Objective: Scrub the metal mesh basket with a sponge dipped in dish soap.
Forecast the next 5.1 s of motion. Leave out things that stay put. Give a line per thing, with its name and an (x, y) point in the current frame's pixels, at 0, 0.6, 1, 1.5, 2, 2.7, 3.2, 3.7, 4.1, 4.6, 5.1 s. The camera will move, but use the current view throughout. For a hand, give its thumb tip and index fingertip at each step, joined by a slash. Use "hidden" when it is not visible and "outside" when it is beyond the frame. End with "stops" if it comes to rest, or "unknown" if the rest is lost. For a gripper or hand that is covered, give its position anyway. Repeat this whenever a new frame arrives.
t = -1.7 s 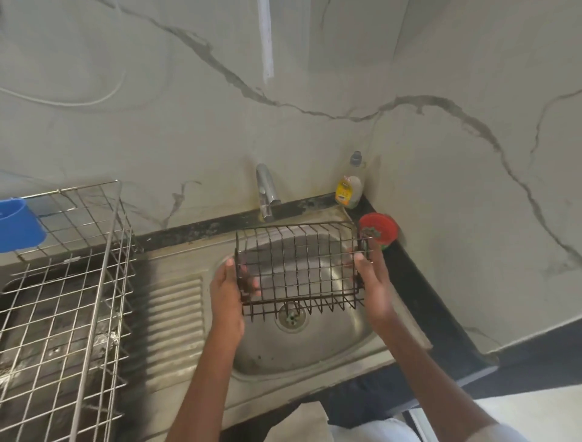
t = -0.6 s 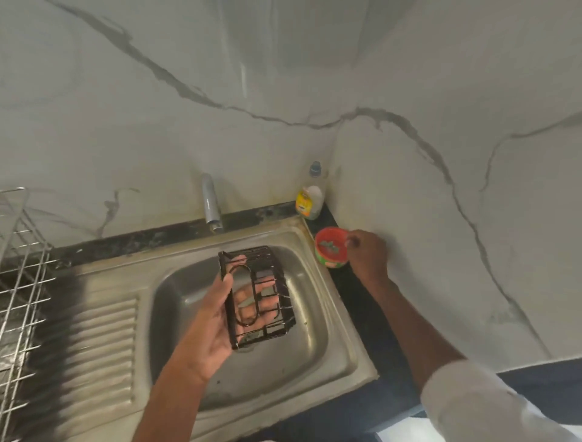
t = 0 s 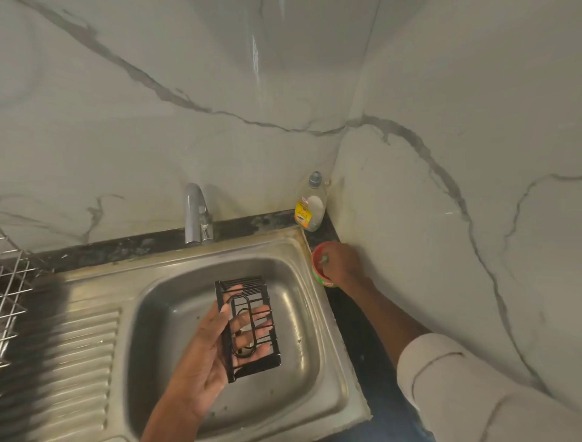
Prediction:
black wire mesh basket: (247, 328) (242, 326) (222, 325) (213, 345) (203, 342) (172, 346) (177, 348) (176, 364) (164, 360) (166, 353) (160, 333)
small green scrub sponge: (324, 260) (326, 255) (327, 251) (203, 308) (201, 328) (163, 345) (165, 320) (165, 325) (159, 358) (164, 389) (147, 369)
left hand: (232, 308)/(248, 295) (221, 299)/(244, 294) (174, 294)/(222, 291) (155, 300)/(225, 292) (140, 306)/(216, 295) (115, 313)/(189, 306) (115, 309)/(199, 301) (100, 323)/(197, 307) (94, 326)/(184, 312) (75, 336)/(169, 303) (129, 311)/(167, 300)
right hand: (322, 263)/(326, 254) (324, 260)/(329, 247) (324, 254)/(327, 246) (202, 312)/(191, 299) (213, 314)/(194, 309) (175, 347)/(161, 328) (185, 306)/(167, 301) (177, 308)/(159, 309) (181, 346)/(156, 347) (188, 376)/(160, 382) (163, 362)/(143, 368)

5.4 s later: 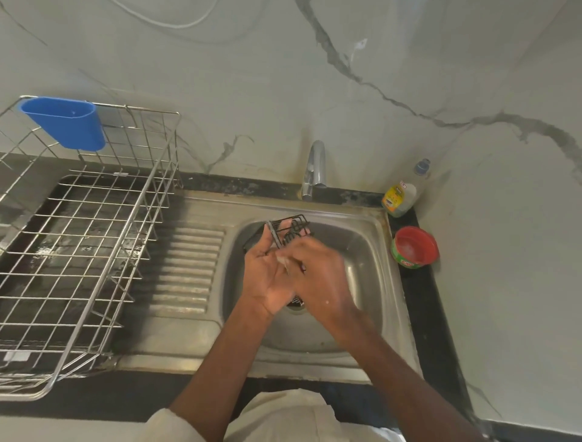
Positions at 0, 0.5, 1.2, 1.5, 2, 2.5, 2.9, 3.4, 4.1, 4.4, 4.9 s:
black wire mesh basket: (285, 252) (292, 261) (299, 262) (294, 259) (298, 264) (298, 256) (299, 262) (293, 258) (289, 253) (291, 258) (293, 262)
small green scrub sponge: (283, 262) (299, 221) (306, 215) (289, 243) (300, 232) (327, 234) (313, 245) (314, 261) (315, 278) (300, 276) (304, 287)
left hand: (276, 227)/(302, 230) (283, 224)/(307, 229) (294, 227)/(320, 233) (290, 225)/(311, 232) (296, 228)/(322, 241) (283, 219)/(315, 224) (276, 218)/(308, 231) (268, 218)/(307, 229) (259, 219)/(297, 224) (267, 226)/(305, 232) (262, 229)/(300, 228)
right hand: (293, 255)/(280, 250) (305, 217)/(292, 207) (311, 213)/(300, 205) (303, 238)/(289, 230) (313, 223)/(300, 216) (337, 231)/(322, 224) (326, 250)/(310, 238) (323, 258)/(308, 248) (322, 279)/(308, 269) (310, 268)/(298, 260) (318, 285)/(306, 271)

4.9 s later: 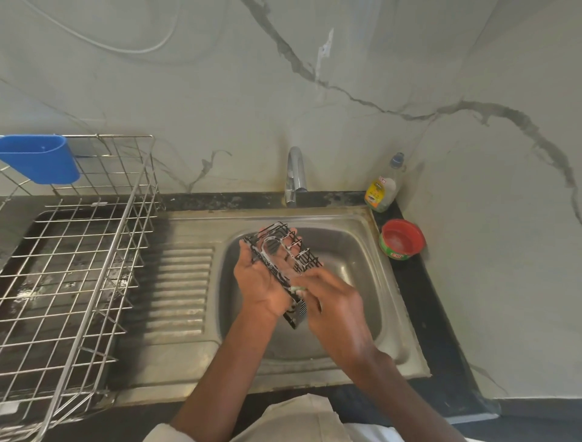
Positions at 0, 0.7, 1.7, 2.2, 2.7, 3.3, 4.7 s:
black wire mesh basket: (284, 269) (276, 266) (283, 255) (272, 253) (261, 257) (272, 258) (268, 260)
small green scrub sponge: (297, 293) (280, 277) (289, 212) (303, 253) (274, 256) (293, 271) (279, 273)
left hand: (250, 240)/(286, 235) (251, 238)/(282, 231) (281, 231)/(306, 237) (235, 219)/(275, 218) (219, 227)/(248, 218) (220, 253)/(239, 234) (219, 257)/(235, 242)
right hand: (311, 289)/(297, 276) (291, 272)/(278, 268) (291, 212)/(282, 206) (313, 256)/(299, 244) (286, 258)/(277, 248) (299, 273)/(293, 265) (281, 271)/(273, 264)

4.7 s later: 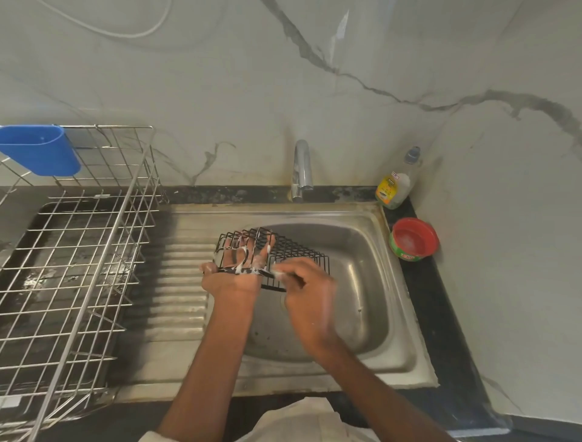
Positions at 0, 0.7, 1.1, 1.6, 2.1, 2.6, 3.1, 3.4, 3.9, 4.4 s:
black wire mesh basket: (270, 260) (273, 259) (282, 261) (282, 259) (284, 260) (282, 259) (286, 267) (283, 268) (285, 264) (290, 265)
small green scrub sponge: (281, 276) (296, 251) (297, 274) (293, 270) (311, 250) (316, 254) (310, 259) (310, 265) (284, 278) (282, 278)
left hand: (219, 256)/(237, 240) (230, 247)/(255, 227) (231, 250)/(252, 231) (229, 252)/(250, 235) (236, 255)/(254, 236) (232, 255)/(253, 234) (233, 255)/(257, 237) (233, 255)/(257, 239) (230, 260)/(248, 243) (238, 258)/(253, 242)
right hand: (283, 274)/(274, 266) (297, 247)/(296, 234) (307, 279)/(294, 264) (303, 269)/(296, 254) (320, 252)/(310, 239) (320, 255)/(318, 245) (308, 258)/(311, 254) (305, 270)/(308, 255) (290, 280)/(284, 273) (297, 276)/(289, 271)

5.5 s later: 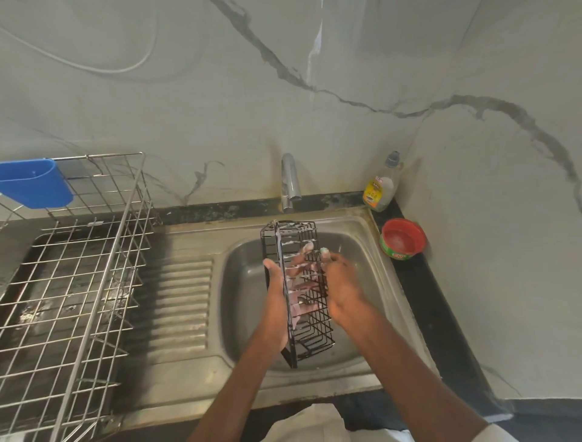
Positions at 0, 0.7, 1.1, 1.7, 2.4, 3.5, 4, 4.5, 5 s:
black wire mesh basket: (296, 290) (293, 285) (291, 281) (282, 283) (277, 290) (274, 274) (265, 268) (258, 273) (258, 277)
small green scrub sponge: (325, 254) (291, 263) (283, 279) (281, 295) (278, 297) (299, 252) (281, 282) (294, 280) (311, 275)
left hand: (262, 260)/(305, 251) (280, 253)/(311, 262) (275, 251)/(295, 252) (267, 251)/(287, 251) (257, 255)/(287, 259) (254, 253)/(281, 247) (248, 255)/(274, 245) (233, 259)/(265, 247) (223, 263)/(255, 249)
right hand: (322, 255)/(311, 256) (303, 271)/(290, 261) (296, 296)/(282, 289) (289, 288)/(274, 280) (285, 299)/(272, 299) (300, 260)/(285, 250) (304, 291)/(281, 276) (303, 301)/(285, 285) (327, 288)/(309, 274)

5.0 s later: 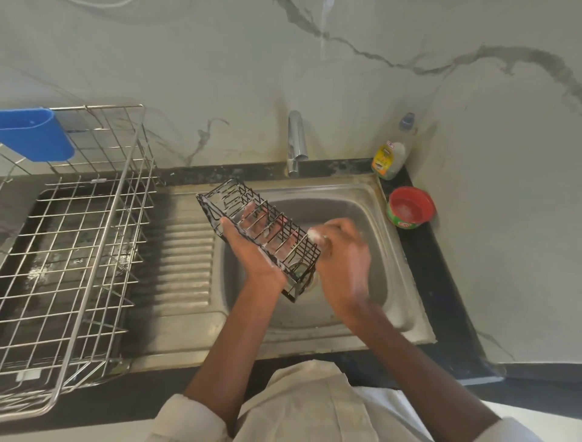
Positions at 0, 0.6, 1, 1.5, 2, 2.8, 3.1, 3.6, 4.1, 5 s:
black wire mesh basket: (261, 237) (276, 250) (282, 246) (279, 243) (311, 259) (287, 246) (282, 244) (275, 243) (273, 240) (278, 227)
small green scrub sponge: (315, 236) (322, 247) (314, 262) (301, 277) (328, 213) (286, 245) (278, 246) (265, 226) (294, 253) (307, 212)
left hand: (226, 220)/(259, 209) (235, 233)/(260, 223) (243, 219)/(275, 209) (240, 211)/(282, 207) (263, 206)/(325, 224) (250, 207)/(304, 215) (242, 203)/(300, 211) (238, 204)/(295, 213) (223, 199)/(276, 206) (231, 198)/(285, 198)
right hand: (330, 250)/(312, 235) (336, 257)/(320, 246) (327, 264)/(308, 258) (312, 272)/(298, 273) (329, 218)/(324, 208) (297, 241)/(281, 241) (296, 252)/(280, 254) (274, 224)/(265, 229) (298, 256)/(282, 250) (315, 217)/(309, 202)

